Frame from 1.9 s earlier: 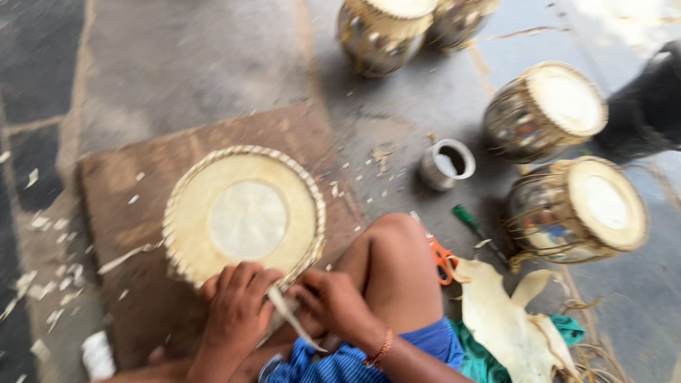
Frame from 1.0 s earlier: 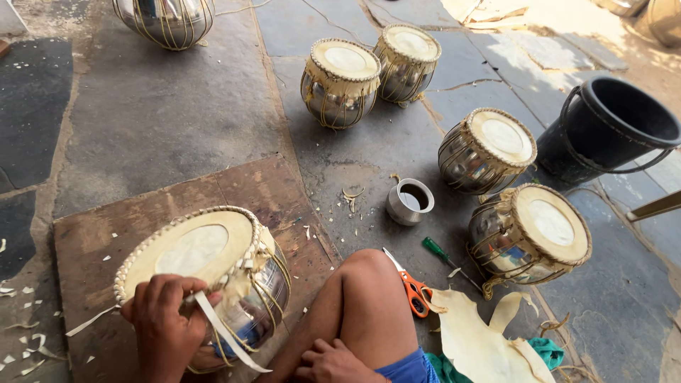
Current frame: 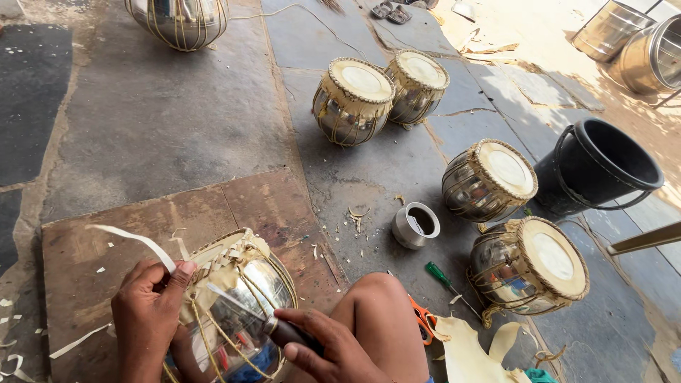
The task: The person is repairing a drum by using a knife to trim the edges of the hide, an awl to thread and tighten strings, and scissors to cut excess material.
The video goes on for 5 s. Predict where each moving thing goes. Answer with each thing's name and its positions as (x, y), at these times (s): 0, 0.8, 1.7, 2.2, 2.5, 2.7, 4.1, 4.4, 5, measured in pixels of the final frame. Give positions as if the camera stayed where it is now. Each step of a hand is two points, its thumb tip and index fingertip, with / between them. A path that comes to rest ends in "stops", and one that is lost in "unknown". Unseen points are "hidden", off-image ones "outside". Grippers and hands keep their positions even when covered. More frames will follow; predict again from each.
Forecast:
steel drum with laced hide head: (223, 309) (227, 315) (238, 290) (249, 282) (257, 276) (260, 274) (222, 321) stops
awl with dark wooden handle: (277, 328) (276, 318) (272, 304) hidden hidden hidden (272, 339) (271, 342) (272, 345)
pale hide lacing strip: (144, 240) (157, 244) (209, 230) hidden hidden hidden (171, 311) (174, 314) (173, 322)
left hand: (187, 268)/(178, 266) (245, 280)/(216, 264) (243, 274)/(220, 268) unknown
right hand: (283, 348)/(276, 312) (291, 333)/(282, 297) (277, 330)/(271, 300) unknown

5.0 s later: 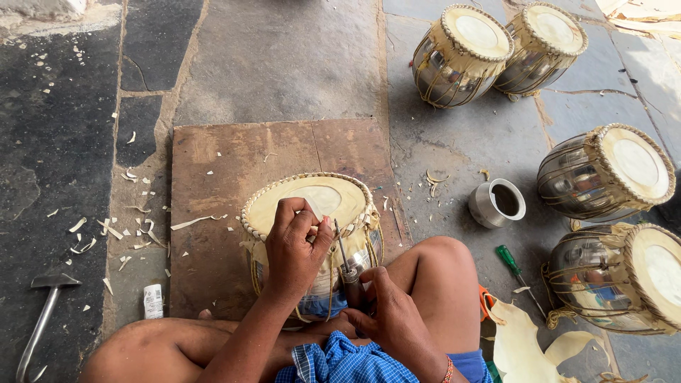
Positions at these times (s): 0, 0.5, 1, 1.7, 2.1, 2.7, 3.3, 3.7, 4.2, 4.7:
steel drum with laced hide head: (313, 247) (314, 246) (310, 241) (310, 243) (312, 241) (314, 235) (314, 235) stops
awl with dark wooden handle: (352, 279) (351, 278) (356, 278) (358, 334) (358, 334) (358, 334) (375, 307) (384, 268) (383, 271) (354, 276)
pale hide lacing strip: (316, 215) (319, 220) (321, 230) (331, 242) (355, 254) (369, 265) (344, 257) stops
left hand: (329, 219)/(320, 222) (342, 224)/(328, 229) (341, 231)/(331, 217) (329, 233)/(325, 222) (337, 236)/(328, 224) (325, 222)/(329, 207) (330, 210)/(320, 209) (343, 221)/(325, 212) (353, 237)/(323, 211) (353, 227)/(326, 214)
right hand: (345, 314)/(362, 278) (343, 316)/(360, 274) (355, 313)/(358, 274) (337, 245)/(352, 244) (377, 287)/(385, 285) (341, 293)/(354, 288) (378, 325)/(372, 297) (388, 289)/(387, 252) (385, 291)/(385, 253) (363, 283)/(362, 257)

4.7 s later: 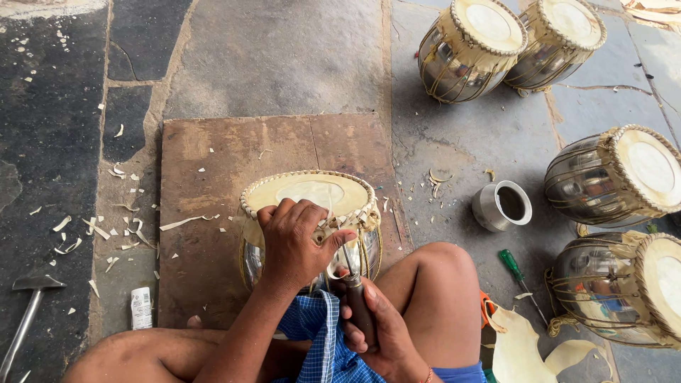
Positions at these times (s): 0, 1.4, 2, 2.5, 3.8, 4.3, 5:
steel drum with laced hide head: (312, 236) (299, 254) (294, 258) (304, 250) (302, 254) (306, 254) (291, 252)
awl with dark wooden handle: (354, 285) (346, 280) (346, 280) (346, 280) (347, 291) (352, 289) (388, 340)
pale hide lacing strip: (334, 268) (316, 233) (308, 242) hidden (298, 243) (313, 245) (322, 286)
left hand: (355, 234)/(326, 219) (320, 228)/(319, 213) (320, 239)/(321, 229) (337, 236)/(327, 227) (322, 234)/(312, 236) (331, 235)/(322, 233) (305, 212)/(298, 217)
right hand: (363, 292)/(363, 264) (348, 204)/(332, 217) (333, 240)/(342, 205) (354, 226)/(364, 188) (341, 313)/(344, 290) (341, 311)/(358, 278) (374, 323)/(385, 300)

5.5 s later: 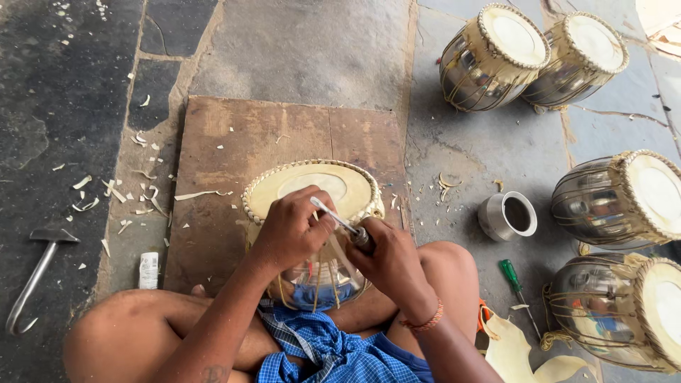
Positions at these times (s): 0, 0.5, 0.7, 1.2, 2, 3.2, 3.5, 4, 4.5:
steel drum with laced hide head: (314, 234) (328, 216) (318, 215) (305, 202) (329, 203) (338, 206) (350, 216) (338, 221) (330, 221)
awl with dark wooden handle: (359, 235) (489, 239) (501, 268) (488, 267) stops
orange-handled scissors: (483, 313) (483, 313) (483, 313) (462, 274) (442, 291) (518, 299) (543, 301) (436, 326) (368, 310)
pale hide lacing strip: (343, 259) (343, 259) (343, 259) (343, 259) (343, 259) (343, 259) (350, 245) (361, 222) (363, 229)
left hand: (331, 213)/(327, 212) (318, 201)/(307, 197) (290, 191)/(282, 184) (304, 141)/(296, 153) (345, 237)/(345, 203) (328, 219)/(329, 205) (337, 226)/(336, 214) (338, 233)/(342, 223) (343, 241)/(347, 234)
right hand: (347, 241)/(359, 230) (480, 259)/(492, 237) (500, 280)/(513, 262) (455, 303)/(465, 298) (444, 296)/(439, 298) (428, 290)/(427, 294) (511, 322)/(501, 304) (452, 367)/(409, 334) (367, 343)/(354, 341)

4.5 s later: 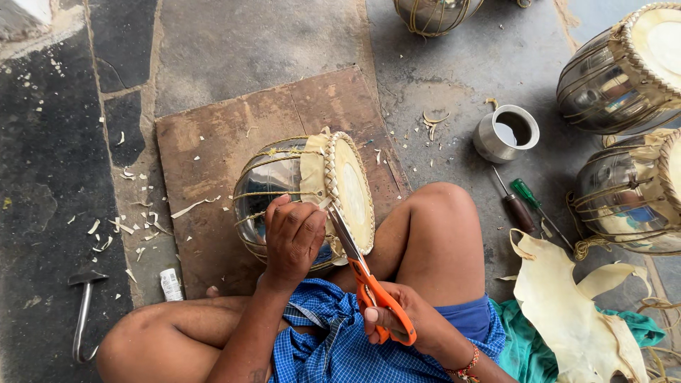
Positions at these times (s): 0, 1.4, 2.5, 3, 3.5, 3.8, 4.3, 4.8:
orange-handled scissors: (365, 279) (359, 277) (360, 288) (362, 285) (362, 282) (361, 285) (357, 267) (358, 278)
pale hide lacing strip: (322, 204) (317, 208) (307, 213) (309, 210) (314, 207) (312, 205) (310, 206) hidden
left hand: (324, 218)/(324, 210) (329, 224)/(327, 214) (302, 206)/(298, 203) (327, 217)/(319, 198) (321, 209)/(320, 200) (322, 207)/(318, 201) (324, 210)/(320, 202) (308, 203)/(304, 197)
right hand: (367, 311)/(362, 310) (360, 307)/(357, 313) (357, 324)/(360, 326) (360, 319)/(362, 321) (355, 315)/(362, 315) (361, 317)/(360, 319) (356, 294)/(359, 307) (359, 310)/(358, 316)

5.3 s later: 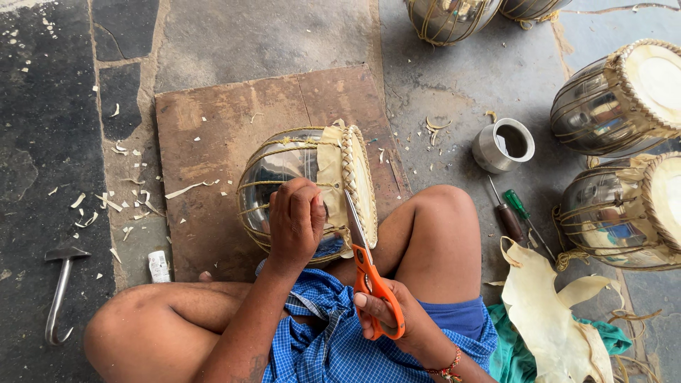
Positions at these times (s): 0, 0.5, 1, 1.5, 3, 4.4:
steel drum with laced hide head: (306, 195) (304, 196) (307, 193) (306, 195) (293, 201) (298, 200)
orange-handled scissors: (365, 265) (363, 267) (361, 264) (359, 267) (366, 215) (375, 222)
left hand: (321, 195)/(318, 190) (319, 195)/(316, 189) (319, 194)/(316, 190) (319, 194)/(316, 190) (18, 247)/(11, 241) (329, 192)/(325, 189)
right hand: (355, 293)/(356, 303) (366, 290)/(360, 303) (361, 289)/(355, 303) (361, 292)/(351, 304) (345, 225)/(359, 213) (357, 237)/(370, 219)

